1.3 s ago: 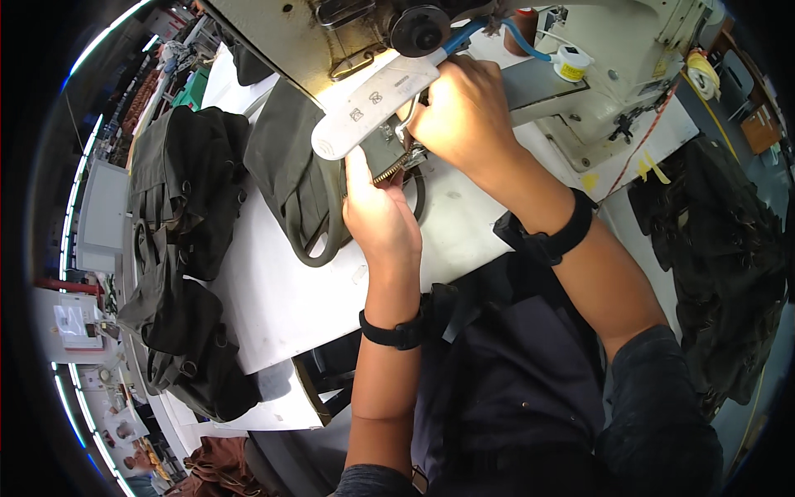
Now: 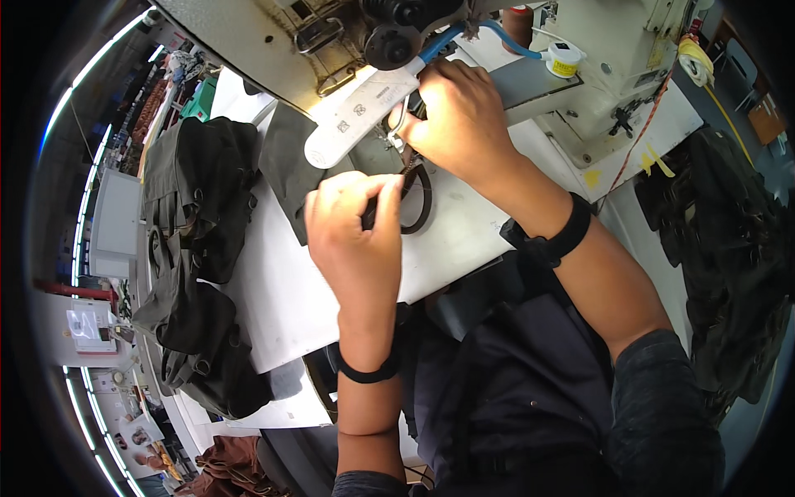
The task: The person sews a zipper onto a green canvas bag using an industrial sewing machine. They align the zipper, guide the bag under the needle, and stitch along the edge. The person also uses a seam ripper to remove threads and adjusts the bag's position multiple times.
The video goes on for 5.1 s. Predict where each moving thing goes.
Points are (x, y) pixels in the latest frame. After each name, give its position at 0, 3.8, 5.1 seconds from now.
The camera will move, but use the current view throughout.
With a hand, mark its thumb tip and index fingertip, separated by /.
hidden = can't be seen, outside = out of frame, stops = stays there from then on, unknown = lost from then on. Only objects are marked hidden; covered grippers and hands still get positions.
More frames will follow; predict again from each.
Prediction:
left hand: (392, 183)/(381, 181) (374, 193)/(389, 159) (368, 197)/(383, 162)

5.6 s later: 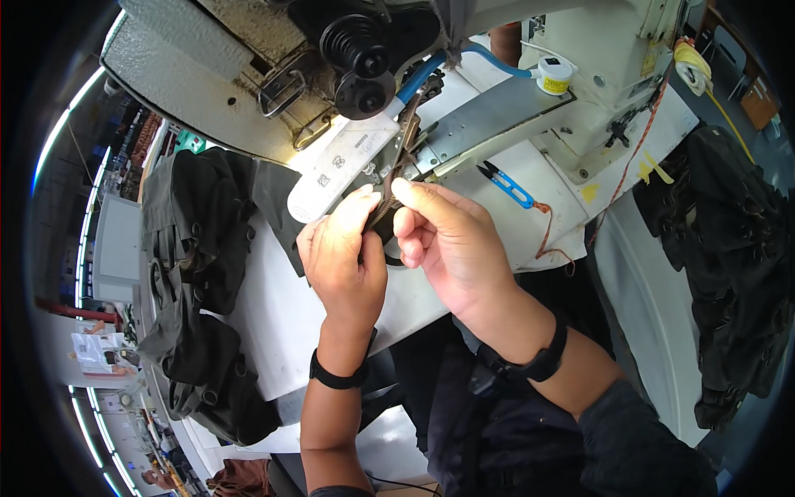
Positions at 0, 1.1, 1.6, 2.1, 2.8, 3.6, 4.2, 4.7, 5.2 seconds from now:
green canvas bag with zipper: (283, 211) (286, 202) (285, 202) (283, 202) (288, 198) (284, 199) (282, 194) (284, 196) (286, 205)
left hand: (362, 230)/(375, 199) (369, 231)/(383, 206) (366, 222)/(379, 198) (376, 215)/(381, 200) (377, 209)/(381, 194) (365, 210)/(375, 197) (365, 207)/(374, 194) stops
right hand: (407, 185)/(394, 200) (400, 196)/(395, 208) (397, 185)/(392, 201) (400, 180)/(405, 205) (401, 173)/(406, 160) (392, 160)/(396, 176) (395, 160)/(395, 174) (393, 153)/(398, 175) (387, 155)/(391, 175)

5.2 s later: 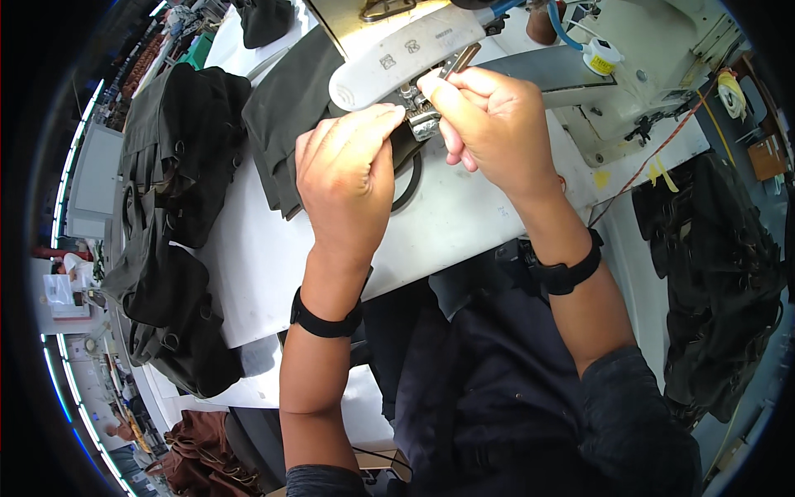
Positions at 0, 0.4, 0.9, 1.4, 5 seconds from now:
green canvas bag with zipper: (296, 118) (312, 140) (353, 241) (370, 244) (371, 248)
left hand: (382, 131)/(397, 117) (329, 177)/(356, 114) (346, 126)/(355, 99) (389, 140)/(381, 143) (400, 113)/(410, 68)

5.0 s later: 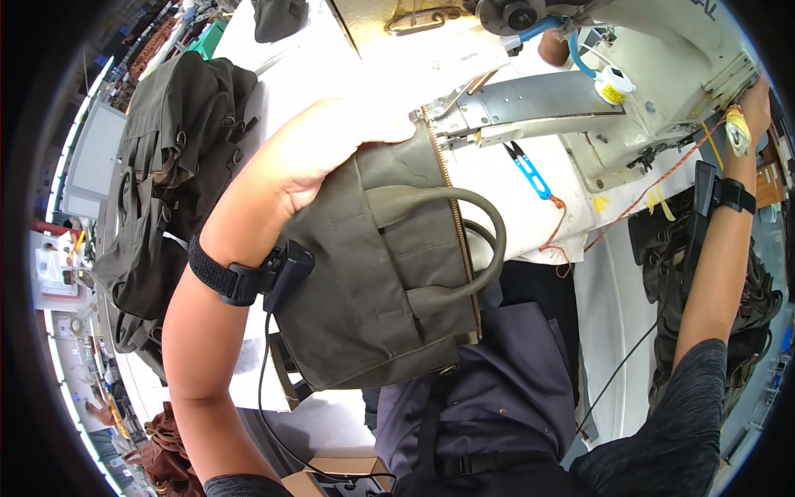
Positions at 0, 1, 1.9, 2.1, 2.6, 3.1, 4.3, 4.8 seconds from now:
green canvas bag with zipper: (366, 261) (413, 227) (392, 266) (385, 269) (380, 261) (377, 265) (347, 209) hidden
left hand: (406, 127)/(419, 81) (387, 107)/(395, 87) (400, 141)/(403, 132) (398, 138)/(401, 125) (395, 131)/(405, 121) (386, 116)/(404, 105) (338, 123)/(359, 103) unknown

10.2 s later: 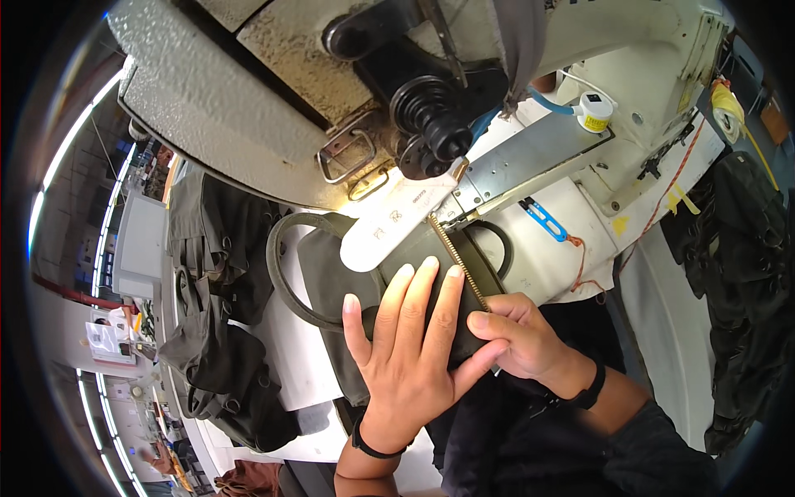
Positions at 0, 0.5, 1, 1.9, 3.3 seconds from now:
green canvas bag with zipper: (379, 283) (360, 278) (340, 268) (342, 240) (335, 246)
left hand: (502, 333)/(449, 274) (493, 314)/(437, 251) (466, 287)/(432, 247) (441, 269)/(434, 245) (416, 238)/(412, 226)
right hand: (473, 312)/(496, 341) (465, 292)/(480, 322) (445, 257)/(447, 288) (455, 244)/(454, 258) (448, 196)/(446, 204)

